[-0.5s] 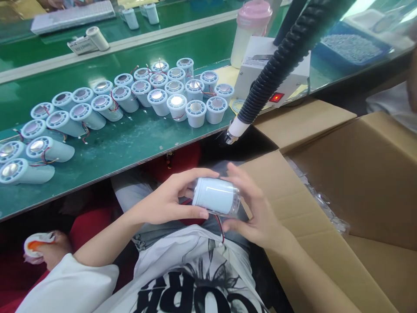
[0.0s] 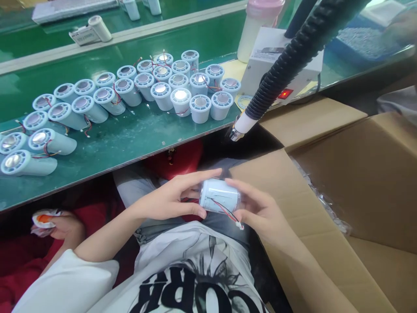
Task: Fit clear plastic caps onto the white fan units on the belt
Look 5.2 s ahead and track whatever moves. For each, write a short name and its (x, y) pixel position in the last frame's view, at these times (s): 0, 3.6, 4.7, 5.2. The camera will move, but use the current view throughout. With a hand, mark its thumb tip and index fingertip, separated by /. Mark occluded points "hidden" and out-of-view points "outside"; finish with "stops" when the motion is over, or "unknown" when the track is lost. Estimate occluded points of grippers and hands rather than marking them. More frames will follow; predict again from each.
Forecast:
white cylindrical fan unit: (219, 197) (115, 45) stops
white cylindrical fan unit: (162, 96) (166, 178) (192, 187) (195, 196)
clear plastic cap: (224, 198) (116, 49) stops
left hand: (209, 217)/(225, 172) (167, 153)/(179, 161) (195, 201)/(200, 169) (193, 218)/(204, 175)

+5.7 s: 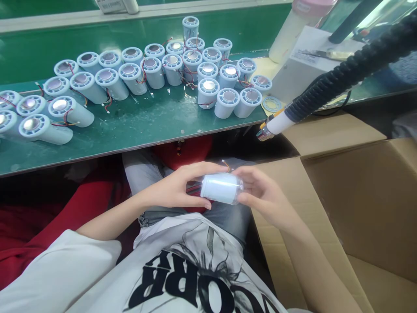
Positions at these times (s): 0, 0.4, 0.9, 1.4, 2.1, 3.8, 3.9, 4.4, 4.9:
white cylindrical fan unit: (219, 189) (220, 189) (221, 191) (222, 182) (217, 173) (186, 13) stops
white cylindrical fan unit: (227, 103) (227, 103) (227, 103) (227, 103) (227, 103) (163, 114) (182, 150) (209, 174) (215, 178)
clear plastic cap: (227, 190) (227, 190) (229, 192) (228, 184) (221, 175) (186, 18) stops
clear plastic cap: hidden hidden hidden hidden hidden (293, 183) (240, 176) (225, 175) (228, 182)
left hand: (211, 210)/(228, 169) (211, 209)/(231, 170) (212, 212)/(234, 174) (218, 195)/(226, 163) (214, 168)/(219, 146) (161, 96)/(177, 110) (185, 123)/(194, 140) (219, 183)/(219, 169) (217, 202)/(220, 165)
right hand: (234, 195)/(233, 176) (237, 180)/(233, 179) (239, 169)/(222, 196) (231, 205)/(236, 174) (262, 183)/(254, 165) (277, 185)/(266, 167) (249, 187)/(242, 166) (226, 178)/(228, 183) (236, 175)/(234, 185)

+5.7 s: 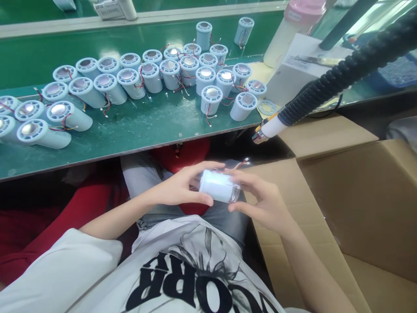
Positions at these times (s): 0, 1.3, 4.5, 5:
white cylindrical fan unit: (216, 186) (220, 190) (193, 8) (211, 15)
white cylindrical fan unit: (210, 100) (210, 100) (210, 100) (201, 96)
clear plastic cap: (225, 189) (229, 192) (194, 14) (211, 19)
left hand: (213, 206)/(226, 166) (210, 215)/(229, 171) (208, 15)/(205, 9) (197, 105)/(209, 106)
right hand: (228, 207)/(229, 180) (241, 174)/(224, 184) outside unknown

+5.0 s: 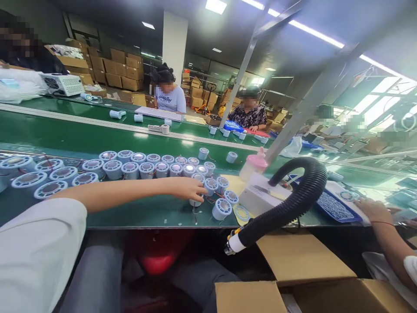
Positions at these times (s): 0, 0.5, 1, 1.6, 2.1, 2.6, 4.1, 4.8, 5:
white cylindrical fan unit: (196, 197) (179, 272) (192, 284) (198, 291) (198, 306) outside outside outside outside
clear plastic cap: hidden outside (209, 297) (206, 299) (204, 311) outside outside outside outside
left hand: (192, 203)/(200, 207) (192, 246)/(194, 261) (199, 312)/(202, 277) outside/(206, 271) outside/(209, 277) outside/(212, 289) outside/(213, 297) outside/(213, 284) outside/(213, 286)

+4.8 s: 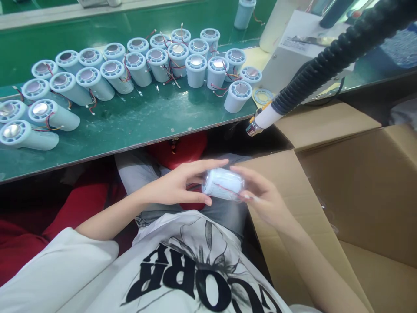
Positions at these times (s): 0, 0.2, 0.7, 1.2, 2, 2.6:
white cylindrical fan unit: (223, 183) (221, 185) (239, 149) (244, 142) (240, 166) (239, 166)
clear plastic cap: (229, 185) (226, 187) (245, 150) (253, 143) (275, 170) (269, 170)
left hand: (212, 206)/(230, 162) (211, 208)/(229, 164) (224, 164)/(240, 135) (219, 160)/(238, 132) (212, 183)/(237, 176) (213, 189)/(233, 182)
right hand: (236, 193)/(230, 169) (232, 200)/(228, 176) (243, 163)/(245, 147) (243, 160)/(241, 144) (266, 184)/(262, 162) (262, 185)/(257, 163)

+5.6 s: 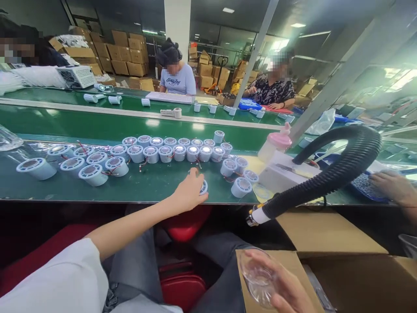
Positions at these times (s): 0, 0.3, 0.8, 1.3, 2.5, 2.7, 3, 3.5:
white cylindrical fan unit: (201, 187) (200, 217) (213, 242) (221, 255) (224, 265) (225, 266) (225, 269) (226, 272)
clear plastic cap: hidden (225, 247) (227, 255) (227, 261) (230, 272) (230, 273) (231, 277) (232, 281)
left hand: (207, 194)/(204, 183) (200, 206)/(207, 220) (214, 255)/(219, 236) (216, 279)/(228, 242) (214, 294)/(236, 250) (214, 295)/(237, 251) (213, 296)/(237, 254) (213, 299)/(239, 257)

